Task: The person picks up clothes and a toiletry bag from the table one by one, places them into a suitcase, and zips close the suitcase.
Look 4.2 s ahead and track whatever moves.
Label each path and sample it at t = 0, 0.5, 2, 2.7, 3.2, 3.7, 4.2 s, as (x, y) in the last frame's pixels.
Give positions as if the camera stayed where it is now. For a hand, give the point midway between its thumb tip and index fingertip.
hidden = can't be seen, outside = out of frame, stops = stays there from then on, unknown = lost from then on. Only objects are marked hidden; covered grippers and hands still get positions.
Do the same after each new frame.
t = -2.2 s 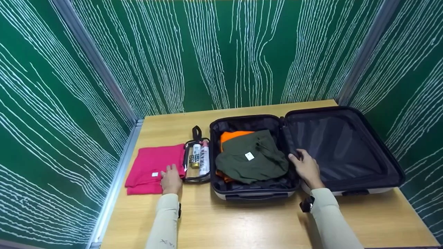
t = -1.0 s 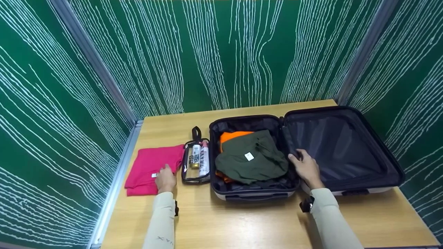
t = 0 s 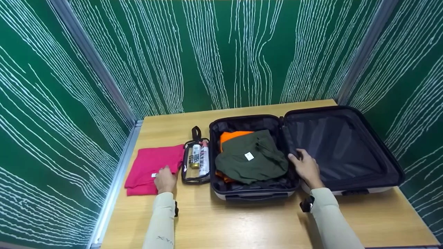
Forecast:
left hand: (182, 170) (178, 170) (175, 171) (173, 169) (170, 165) (168, 162) (168, 160)

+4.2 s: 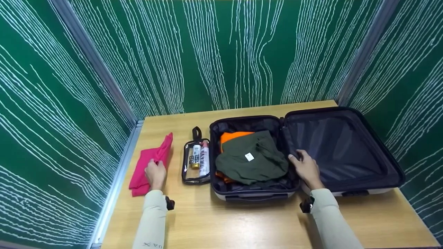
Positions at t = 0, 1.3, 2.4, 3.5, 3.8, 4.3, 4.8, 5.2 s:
pink folded shirt: (151, 163) (152, 154) (153, 142) (161, 144) (162, 143) (165, 141) (167, 138) (171, 136)
left hand: (168, 160) (158, 152) (154, 145) (159, 137) (160, 135) (163, 134) (165, 130) (168, 127)

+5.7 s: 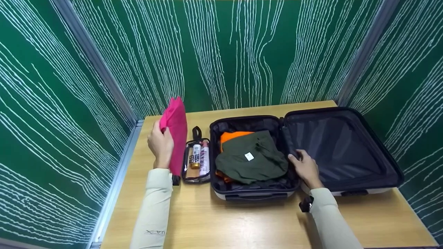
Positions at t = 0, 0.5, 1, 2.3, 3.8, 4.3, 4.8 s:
pink folded shirt: (176, 132) (180, 129) (183, 126) (195, 123) (212, 118) (218, 117) (223, 115)
left hand: (173, 123) (177, 119) (180, 117) (191, 112) (208, 105) (215, 103) (220, 102)

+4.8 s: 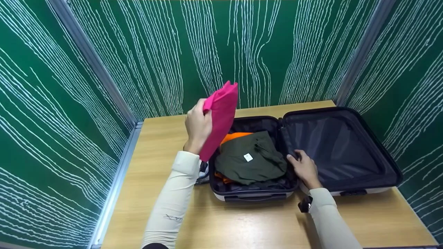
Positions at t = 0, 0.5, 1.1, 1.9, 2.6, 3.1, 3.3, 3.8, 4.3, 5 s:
pink folded shirt: (221, 117) (225, 117) (229, 115) (234, 114) (235, 113) (234, 113) (233, 113) (231, 114) (232, 117) (240, 123)
left hand: (218, 104) (223, 103) (227, 101) (232, 100) (234, 100) (232, 100) (231, 100) (230, 102) (232, 107) (243, 118)

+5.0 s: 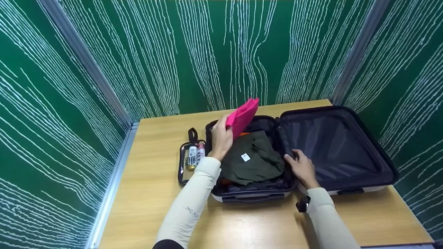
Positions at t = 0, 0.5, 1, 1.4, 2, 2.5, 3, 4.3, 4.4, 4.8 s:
pink folded shirt: (237, 123) (241, 134) (242, 142) (243, 147) (246, 152) (247, 154) stops
left hand: (241, 118) (250, 130) (254, 144) (256, 156) (257, 170) (260, 176) (267, 181) (261, 181) (260, 181) (254, 175)

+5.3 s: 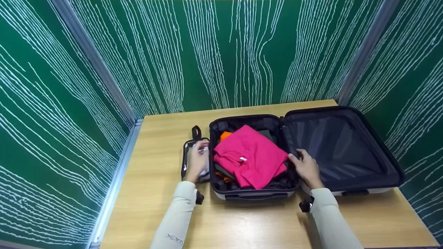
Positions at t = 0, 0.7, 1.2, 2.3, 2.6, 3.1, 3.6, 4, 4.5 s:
left hand: (217, 146) (211, 159) (210, 159) (208, 159) (211, 162) (214, 165) stops

